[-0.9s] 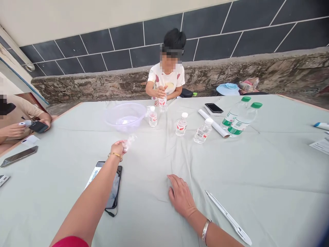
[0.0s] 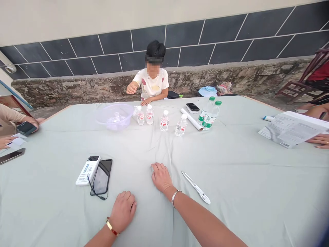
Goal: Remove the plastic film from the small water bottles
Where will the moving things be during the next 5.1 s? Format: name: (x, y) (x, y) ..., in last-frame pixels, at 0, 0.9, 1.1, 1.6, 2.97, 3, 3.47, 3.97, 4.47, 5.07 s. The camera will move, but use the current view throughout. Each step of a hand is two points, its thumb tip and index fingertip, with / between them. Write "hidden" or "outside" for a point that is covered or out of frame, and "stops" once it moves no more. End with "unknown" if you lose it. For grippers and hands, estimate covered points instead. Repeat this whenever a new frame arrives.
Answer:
small water bottle with red label: (150, 115) (150, 115) (150, 115) (150, 115) (150, 116) (149, 118) (155, 192) (167, 201) (157, 198) (158, 196)
white utility knife: (196, 188) (196, 188) (196, 188) (196, 188) (196, 188) (196, 188) (196, 188) (196, 188) (190, 184) (157, 167)
clear plastic film: (150, 115) (150, 115) (150, 115) (150, 115) (150, 116) (149, 118) (154, 194) (167, 201) (157, 198) (158, 196)
left hand: (133, 201)/(132, 207) (136, 197)/(135, 200) (136, 196)/(136, 199) (135, 194)/(136, 195) (136, 199)/(135, 205) (136, 199)/(135, 205) (135, 195)/(135, 199) (158, 198)/(157, 203) (158, 196)/(151, 196) (159, 196)/(152, 197)
right hand: (155, 173)/(151, 166) (156, 172)/(153, 169) (156, 172)/(153, 168) (156, 170)/(153, 168) (148, 123)/(153, 121) (148, 125)/(153, 123) (153, 192)/(155, 182) (171, 187)/(170, 199) (189, 183)/(191, 179) (157, 169)/(156, 166)

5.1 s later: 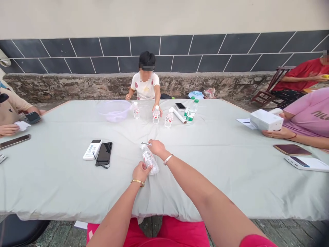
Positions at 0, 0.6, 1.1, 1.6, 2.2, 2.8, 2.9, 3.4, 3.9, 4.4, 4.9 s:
small water bottle with red label: (150, 160) (151, 160) (148, 158) (150, 159) (143, 159) (138, 161) (138, 161) (137, 160) (145, 159) (156, 150) (161, 139)
white utility knife: (150, 144) (179, 154) (181, 159) stops
clear plastic film: (150, 160) (152, 160) (148, 160) (157, 164) (155, 166) (149, 169) (146, 168) (143, 169) (132, 162) (137, 158) (138, 168)
left hand: (151, 165)/(146, 168) (155, 168)/(149, 169) (147, 160)/(145, 163) (145, 162)/(141, 163) (143, 159)/(138, 154) (140, 162)/(133, 160) (138, 160)/(133, 160) (125, 161)/(127, 164) (115, 166)/(116, 168) (125, 164)/(118, 152) (117, 170)/(119, 170)
right hand: (149, 146)/(149, 145) (181, 158)/(179, 154) (151, 159)/(152, 164) (168, 162)/(167, 167) (164, 161)/(161, 157) (143, 155)/(139, 152) (143, 156)/(138, 152) (143, 158)/(142, 152) (152, 155)/(154, 150) (154, 155)/(159, 146) (158, 145)/(164, 138)

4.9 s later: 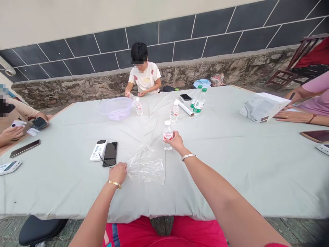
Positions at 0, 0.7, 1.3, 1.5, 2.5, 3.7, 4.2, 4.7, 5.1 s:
small water bottle with red label: (154, 97) (154, 97) (154, 97) (154, 97) (154, 97) (154, 97) (146, 102) (146, 120) (156, 147)
small water bottle with red label: (168, 136) (168, 138) (168, 138) (168, 138) (168, 138) (164, 107) stops
clear plastic film: hidden hidden hidden hidden (151, 105) (151, 105) (151, 105) (156, 135) (161, 154)
clear plastic film: (146, 166) (142, 170) (145, 171) (146, 168) (118, 111) stops
left hand: (125, 170)/(126, 170) (141, 163)/(137, 158) (142, 161)/(141, 165) (145, 165)/(146, 165) (119, 108)/(121, 111) unknown
right hand: (165, 142)/(171, 134) (146, 187)/(142, 179) (147, 168)/(144, 168) (146, 173)/(143, 168) (166, 171)/(165, 171) (162, 114)/(169, 112) (148, 112)/(154, 110) (157, 143)/(158, 144) (168, 153)/(170, 153)

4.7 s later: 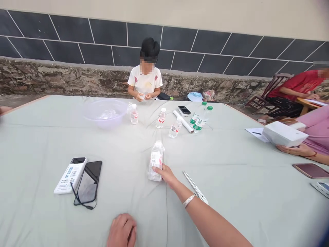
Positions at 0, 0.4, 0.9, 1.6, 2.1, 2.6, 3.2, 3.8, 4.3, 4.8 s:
small water bottle with red label: (156, 163) outside outside outside (184, 244) (170, 235) outside outside outside outside
white utility knife: (195, 188) (195, 188) (181, 181) outside (201, 204) (208, 214) stops
clear plastic film: (156, 161) (162, 194) (161, 192) (161, 191) (159, 191) (153, 189) (160, 199) (169, 222) (181, 221) (200, 233)
left hand: (133, 226)/(135, 231) (154, 200)/(149, 189) (153, 197)/(149, 189) (153, 197)/(150, 190) (152, 192)/(147, 187) (145, 189)/(141, 184) (153, 210)/(143, 198) (163, 220)/(161, 211) (172, 225)/(176, 215) unknown
right hand: (153, 167)/(153, 166) (168, 185)/(169, 182) (183, 176)/(177, 175) (196, 234)/(185, 233) (176, 190)/(174, 183) (157, 170)/(156, 174) (166, 177)/(163, 179) (172, 198)/(169, 190) (189, 199)/(186, 184) (170, 217)/(168, 192)

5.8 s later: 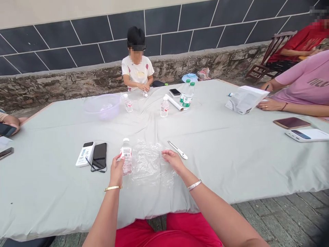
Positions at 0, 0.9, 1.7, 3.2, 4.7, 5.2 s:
small water bottle with red label: (126, 157) (160, 155) (160, 134) (160, 133) (155, 106) (155, 106)
clear plastic film: (149, 163) (144, 165) (141, 164) (134, 164) (108, 103) (108, 103)
left hand: (126, 156)/(123, 154) (135, 170)/(131, 160) (125, 180)/(128, 169) (133, 155)/(131, 159) (122, 141)/(123, 140) unknown
right hand: (164, 155)/(162, 153) (157, 159)/(164, 145) (161, 141)/(167, 131) (157, 139)/(162, 137) (128, 132)/(126, 133) (127, 108)/(135, 104)

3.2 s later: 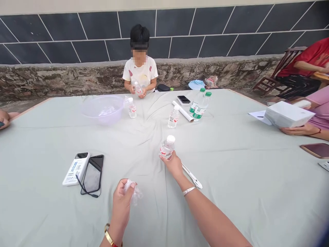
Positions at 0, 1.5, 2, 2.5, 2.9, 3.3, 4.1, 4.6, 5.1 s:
small water bottle with red label: (167, 149) (161, 114) stops
small water bottle with red label: (132, 108) (132, 108) (133, 106) (140, 157) (149, 182) (155, 182) stops
white utility knife: (192, 176) (192, 176) (192, 176) (192, 176) (192, 176) (180, 161) (184, 212) (206, 209) (206, 209)
clear plastic film: (133, 191) (108, 106) (108, 106) (108, 106) (108, 106) hidden hidden hidden hidden
clear plastic film: (131, 106) (131, 106) (132, 105) (141, 153) (147, 176) (153, 177) (152, 178) (154, 176) (156, 175)
left hand: (133, 181)/(130, 183) (121, 157)/(122, 154) unknown
right hand: (162, 155)/(168, 152) (128, 141)/(125, 142) (129, 112)/(138, 109) (140, 163)/(142, 160) (152, 173)/(158, 181) (181, 162)/(178, 166) (182, 191)/(176, 190) (156, 170)/(161, 163) (172, 172)/(171, 164)

